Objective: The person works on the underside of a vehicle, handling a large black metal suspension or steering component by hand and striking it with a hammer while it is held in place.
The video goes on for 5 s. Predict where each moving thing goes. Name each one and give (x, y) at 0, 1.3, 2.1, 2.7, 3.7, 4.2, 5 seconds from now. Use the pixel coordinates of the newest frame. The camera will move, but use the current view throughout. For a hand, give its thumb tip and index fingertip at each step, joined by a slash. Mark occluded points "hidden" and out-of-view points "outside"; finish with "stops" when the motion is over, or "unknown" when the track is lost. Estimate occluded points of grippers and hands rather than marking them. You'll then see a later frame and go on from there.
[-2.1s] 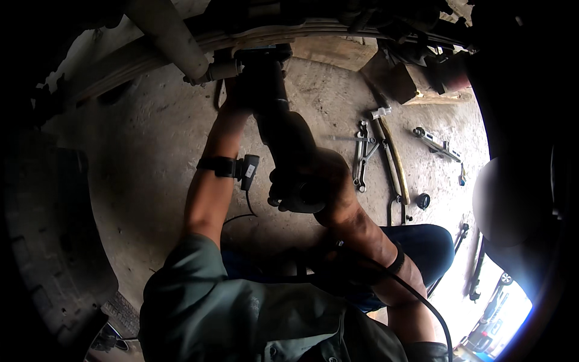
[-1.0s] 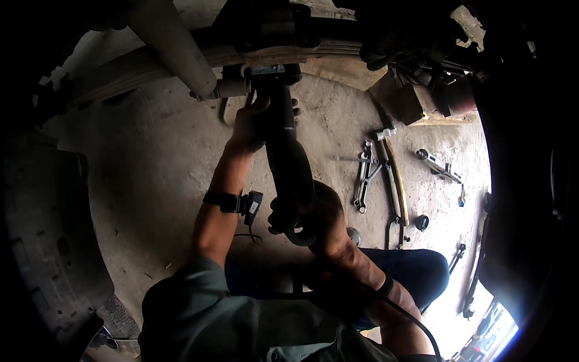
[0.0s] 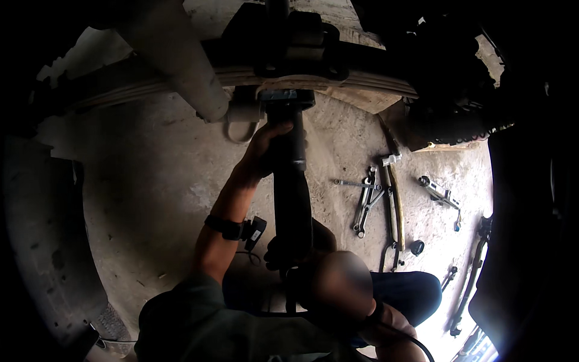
black metal axle beam with eye end: (290, 176) (297, 168) (304, 168) (301, 175) stops
left hand: (290, 126)/(298, 118) (288, 114)/(292, 111) (297, 104)/(304, 105) (294, 110)/(303, 109) (296, 110)/(305, 106) stops
right hand: (291, 246)/(282, 233) (323, 263)/(304, 249) (310, 218)/(297, 203) (300, 250)/(296, 221) (312, 231)/(294, 223) (308, 255)/(307, 227) (306, 233)/(296, 219)

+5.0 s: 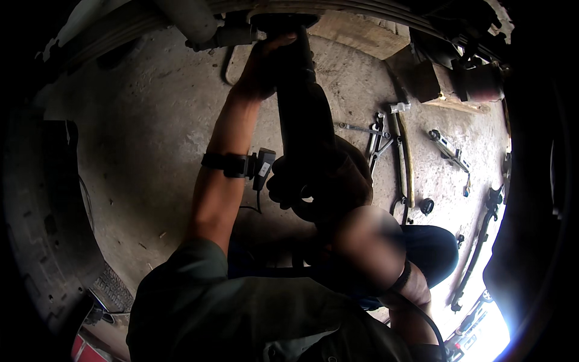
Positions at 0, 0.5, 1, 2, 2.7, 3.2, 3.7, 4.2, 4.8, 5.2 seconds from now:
steel U-bolt: (229, 68) (229, 68) (229, 68) (251, 70) (256, 61) (258, 42) (260, 41) (260, 41) (261, 23) (259, 23)
left hand: (293, 41)/(304, 36) (284, 37)/(298, 37) (287, 38)/(299, 41) (237, 84)/(231, 80) (260, 78)/(262, 83) (264, 61)/(268, 61) (264, 63)/(267, 64) (269, 59)/(270, 62) (277, 55)/(276, 50) (269, 56)/(270, 56)
right hand: (306, 160)/(295, 147) (312, 166)/(290, 145) (341, 150)/(295, 149) (340, 147)/(293, 155) (337, 148)/(297, 147) (332, 150)/(291, 148) stops

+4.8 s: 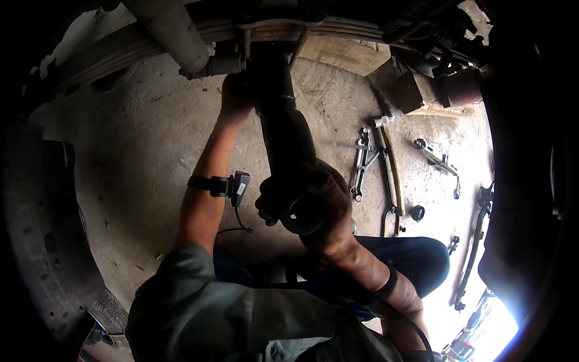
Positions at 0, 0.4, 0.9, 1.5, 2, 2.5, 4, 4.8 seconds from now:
black metal axle beam with eye end: (283, 129) (283, 127) (284, 126) (283, 122) (281, 123) (285, 125) (293, 128) (295, 127)
left hand: (263, 79)/(262, 74) (256, 80)/(257, 80) (251, 76)/(253, 68) (252, 73)/(260, 69) (268, 73)/(273, 71) (263, 59)/(286, 60) (283, 64)/(292, 61) (286, 67)/(293, 62)
right hand: (317, 163)/(281, 168) (318, 166)/(278, 169) (322, 165)/(278, 172) (329, 173)/(276, 180) (322, 170)/(278, 179) (322, 172)/(279, 183) (323, 167)/(291, 179) (357, 120)/(338, 102)

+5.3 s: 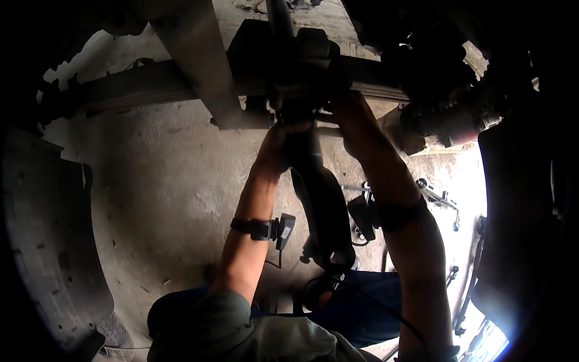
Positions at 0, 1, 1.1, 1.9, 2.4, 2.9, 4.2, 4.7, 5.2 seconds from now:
right hand: (316, 75)/(311, 81) (277, 90)/(308, 49) (278, 89)/(308, 49) (278, 91)/(310, 56) (290, 95)/(299, 68) (362, 94)/(355, 80) (355, 72)/(318, 84) (347, 75)/(320, 71) (357, 76)/(322, 71)

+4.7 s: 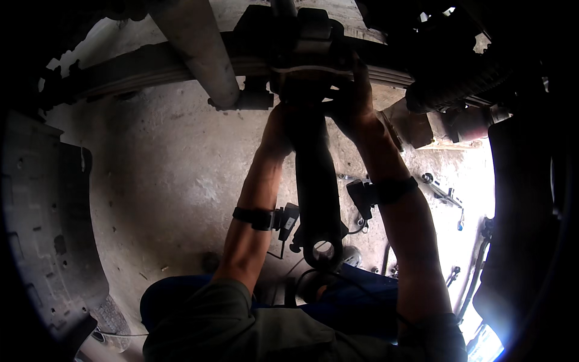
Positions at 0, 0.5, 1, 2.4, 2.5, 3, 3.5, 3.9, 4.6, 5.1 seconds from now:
black metal axle beam with eye end: (313, 163) (312, 161) (311, 156) (303, 160) (304, 160) (298, 160) (294, 161) (286, 161) (282, 157) (270, 153)
steel U-bolt: hidden hidden hidden (327, 83) (330, 84) (323, 85) (320, 88) (315, 87) (314, 83) (307, 79)
left hand: (307, 106)/(316, 105) (304, 103)/(315, 98) (273, 83)/(288, 84) (322, 16)/(319, 20) (323, 19)/(324, 20) (312, 11)/(318, 11) (316, 14)/(314, 9) (321, 20)/(314, 11) (325, 18)/(315, 5) (308, 11)/outside
right hand: (353, 57)/(326, 54) (364, 59)/(328, 54) (361, 61)/(329, 55) (343, 75)/(334, 58) (337, 81)/(334, 61) (335, 75)/(293, 74) (321, 74)/(281, 75) (320, 78)/(279, 74) (310, 77)/(277, 72) (314, 74)/(281, 68)

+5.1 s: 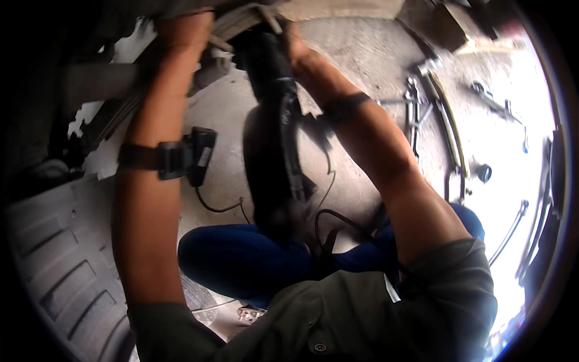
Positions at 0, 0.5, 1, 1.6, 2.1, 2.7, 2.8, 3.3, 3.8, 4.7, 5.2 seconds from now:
black metal axle beam with eye end: (274, 107) (259, 108) (244, 112) (264, 102) (277, 88) (289, 69) (291, 66) (281, 73) (265, 90) (270, 88) (281, 79)
steel U-bolt: (271, 21) (248, 13) (233, 21) (247, 37) stops
left hand: outside outside outside (93, 7)/(88, 8) (92, 20)/(85, 27) (79, 29)/(93, 30) (78, 32)/(88, 36) (96, 45)/(94, 48) (91, 31)/(138, 19) (91, 43)/(93, 42) (101, 39)/(101, 37)
right hand: (279, 11)/(244, 24) (261, 6)/(238, 24) (261, 11)/(235, 27) (263, 5)/(235, 26) outside/(239, 22) outside/(243, 15) outside/(245, 16) outside/(236, 16) (245, 2)/(222, 7) outside/(223, 17) (267, 4)/(238, 7)

